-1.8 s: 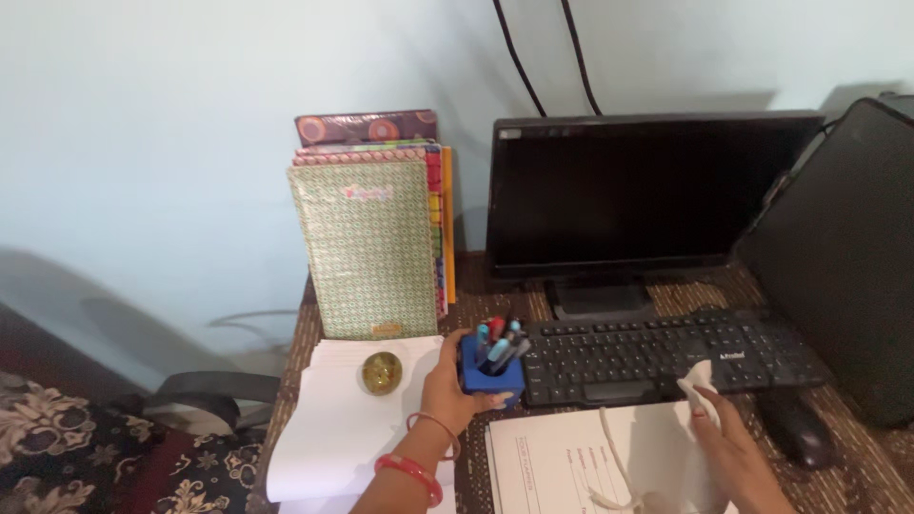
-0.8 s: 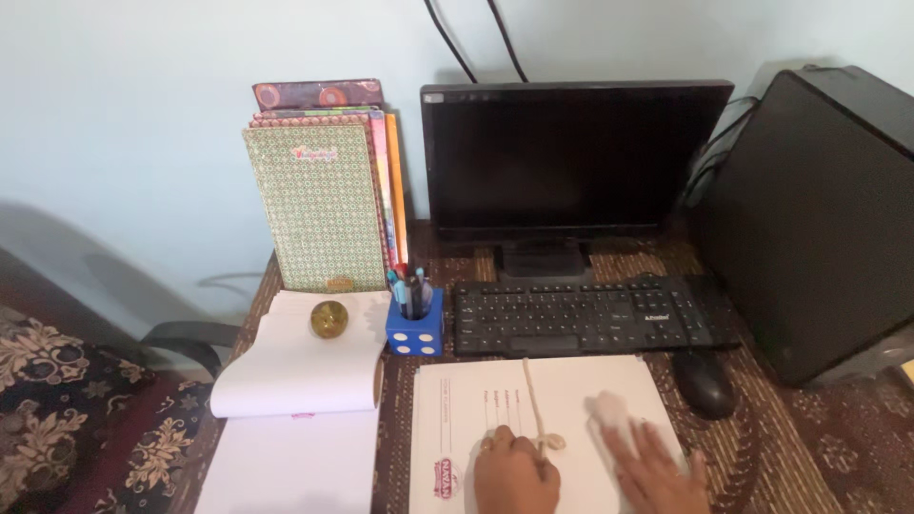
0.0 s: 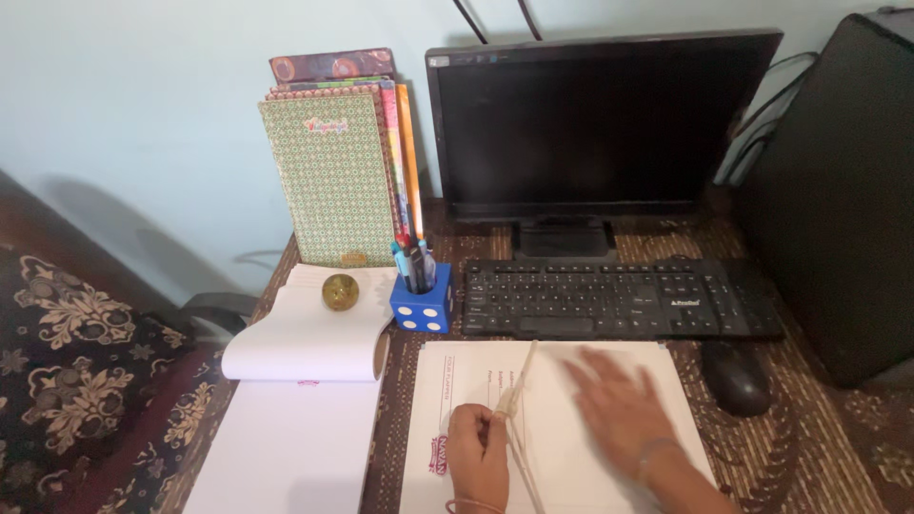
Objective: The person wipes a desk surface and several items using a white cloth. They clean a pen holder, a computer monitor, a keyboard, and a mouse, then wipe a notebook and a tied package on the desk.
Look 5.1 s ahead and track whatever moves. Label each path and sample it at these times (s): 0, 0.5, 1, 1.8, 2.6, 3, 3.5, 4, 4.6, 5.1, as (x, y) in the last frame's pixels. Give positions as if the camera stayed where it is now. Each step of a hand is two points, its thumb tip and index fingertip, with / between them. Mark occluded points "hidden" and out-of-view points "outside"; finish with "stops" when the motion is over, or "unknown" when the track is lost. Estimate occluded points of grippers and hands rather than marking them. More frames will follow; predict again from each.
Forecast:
white cloth: (600, 400) (565, 407) (635, 398) (493, 374) (483, 405) (510, 427) (607, 385) (662, 369) (606, 430) (602, 417)
black computer mouse: (735, 377) (735, 377) (735, 377) (735, 377) (735, 377) (735, 377) (735, 377) (735, 377) (744, 373) (777, 390)
left hand: (498, 416)/(493, 419) (507, 418)/(499, 414) (527, 438)/(511, 413) outside/(412, 425) outside/(442, 446) (450, 474)/(449, 442) (433, 509)/(432, 441) outside/(419, 439) (416, 493)/(417, 454) (421, 478)/(418, 441)
right hand: (581, 399)/(569, 357) (545, 452)/(538, 401) (618, 425)/(613, 383) (441, 394)/(447, 355) (464, 457)/(454, 407) (499, 486)/(473, 448) (598, 434)/(583, 384) (650, 408)/(636, 361) (727, 396)/(782, 391) (604, 457)/(623, 402)

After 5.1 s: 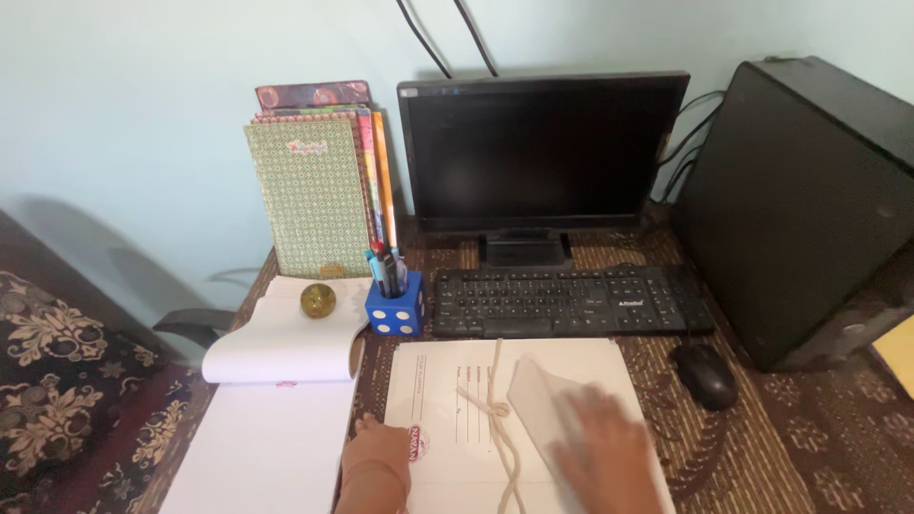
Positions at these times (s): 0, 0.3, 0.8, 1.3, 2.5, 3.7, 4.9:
white cloth: (560, 414) (551, 421) (634, 402) hidden (575, 199) (480, 168) (724, 367)
white folder tied with string: (514, 431) (514, 431) (521, 437) (529, 419) (590, 448) (492, 264) (511, 196)
left hand: (391, 477)/(387, 443) (398, 512)/(373, 435) (424, 449)/(414, 443) (448, 453)/(468, 400) (282, 282)/(348, 278) (221, 58)/(323, 94) (294, 222)/(279, 220)
right hand: (558, 444)/(574, 394) (533, 465)/(526, 420) (626, 446)/(632, 410) (629, 460)/(618, 428) (546, 321)/(530, 232) (378, 292)/(356, 161) (684, 228)/(663, 258)

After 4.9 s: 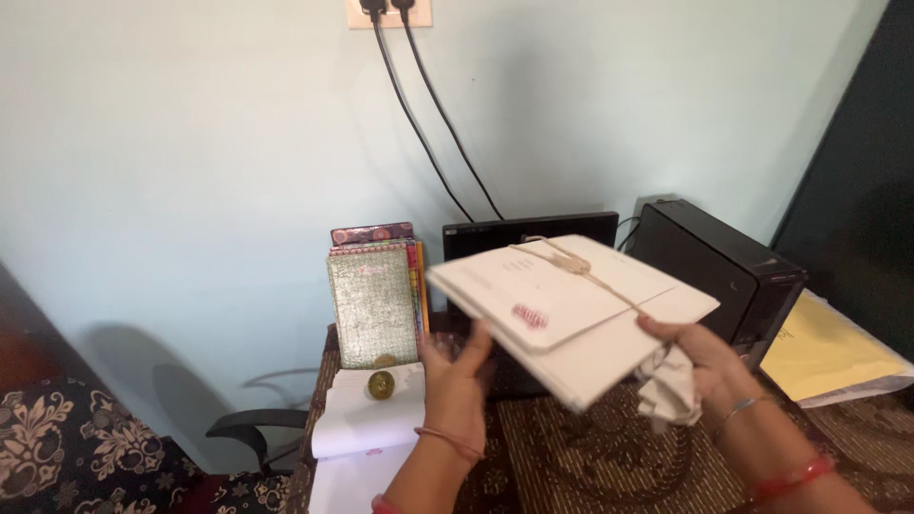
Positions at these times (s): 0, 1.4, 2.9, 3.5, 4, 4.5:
white cloth: (668, 388) (692, 487) (582, 219) (559, 243) (474, 257) (478, 293)
white folder tied with string: (571, 307) (564, 471) hidden hidden hidden hidden
left hand: (483, 323)/(438, 322) (473, 475)/(462, 453) (459, 258)/(456, 226) (441, 257)/(451, 224) stops
right hand: (638, 315)/(630, 330) (695, 501)/(701, 484) (576, 227)/(564, 213) (551, 265)/(547, 241) (456, 286)/(449, 267) (481, 316)/(457, 303)

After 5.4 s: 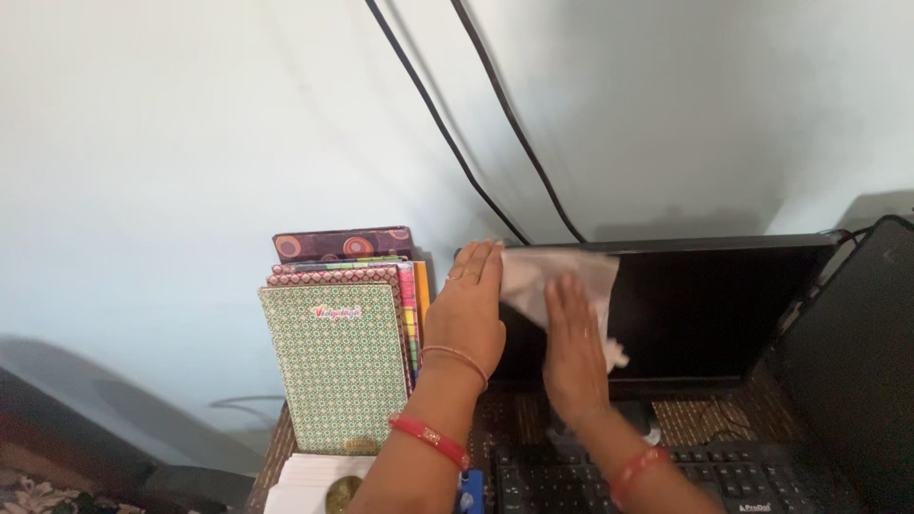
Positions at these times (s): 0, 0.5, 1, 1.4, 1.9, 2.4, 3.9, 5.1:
white cloth: (563, 290) (756, 221) (588, 289) (554, 379) (696, 386) (560, 403) (661, 495) outside
left hand: (484, 309)/(498, 241) (480, 317)/(499, 241) (482, 321)/(501, 244) (487, 308)/(500, 243) (531, 376)/(528, 295) outside/(497, 463) outside outside
right hand: (558, 332)/(552, 285) (727, 262)/(740, 218) (574, 344)/(558, 297) (552, 413)/(519, 390) (725, 423)/(693, 403) (606, 443)/(549, 410) outside/(647, 500) outside

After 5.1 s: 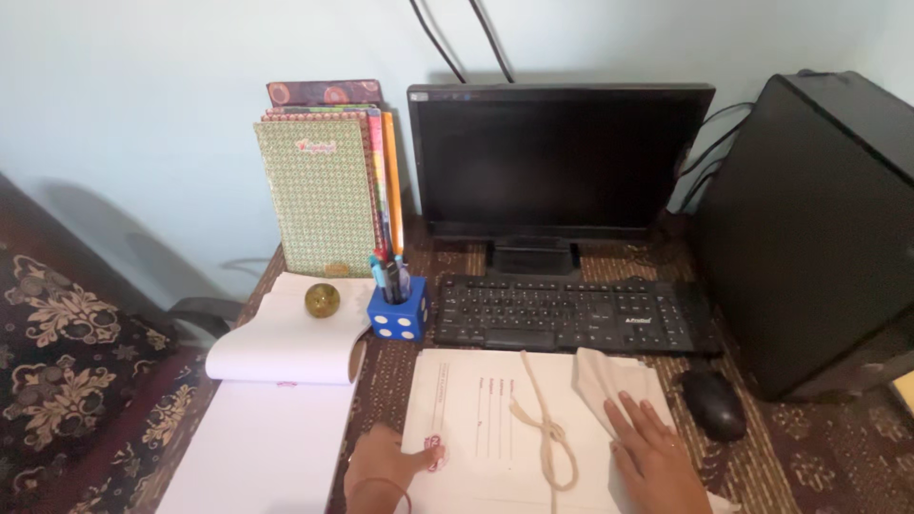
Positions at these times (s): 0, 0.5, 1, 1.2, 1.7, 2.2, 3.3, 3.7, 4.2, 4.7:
white cloth: (621, 391) (570, 399) (511, 373) (431, 402) (477, 407) (449, 422) (555, 372) (581, 369) (628, 424) (549, 406)
left hand: (445, 454)/(396, 447) (439, 442)/(394, 442) (444, 443)/(393, 427) (428, 439)/(398, 423) (429, 446)/(393, 427) (414, 439)/(397, 424) (427, 441)/(393, 425) stops
right hand: (613, 444)/(604, 397) (558, 455)/(556, 407) (536, 425)/(522, 388) (426, 457)/(417, 419) (475, 471)/(460, 424) (479, 479)/(438, 444) (559, 422)/(548, 389) (551, 416)/(563, 374) (605, 476)/(607, 429) (551, 454)/(533, 413)

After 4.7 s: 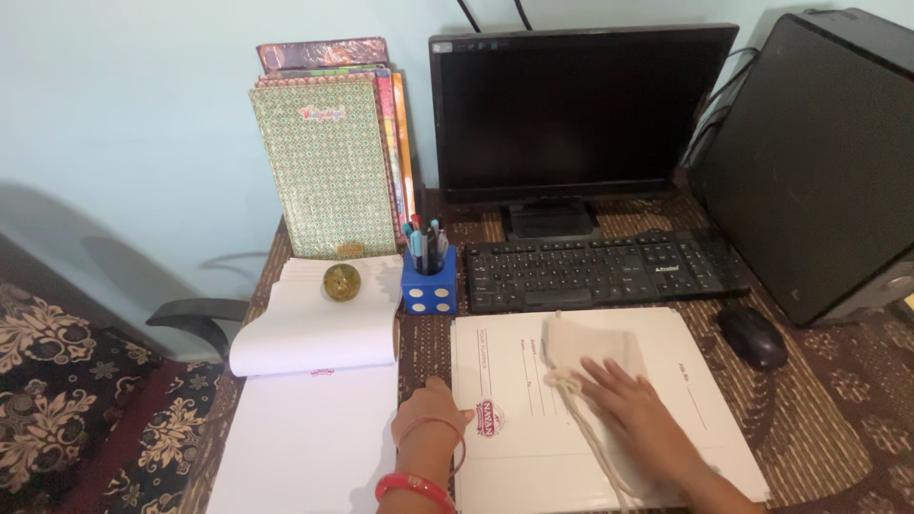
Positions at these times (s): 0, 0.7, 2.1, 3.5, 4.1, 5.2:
white cloth: (593, 360) (537, 341) (761, 306) (725, 316) (739, 352) (642, 328)
left hand: (472, 413)/(436, 399) (474, 411)/(441, 398) (497, 384)/(492, 366) (734, 394)/(698, 336) (734, 389)/(698, 334) (586, 355)/(584, 327)
right hand: (602, 406)/(577, 369) (528, 376)/(513, 334) (763, 318)/(760, 288) (730, 363)/(714, 333) (781, 415)/(737, 368) (640, 373)/(630, 329)

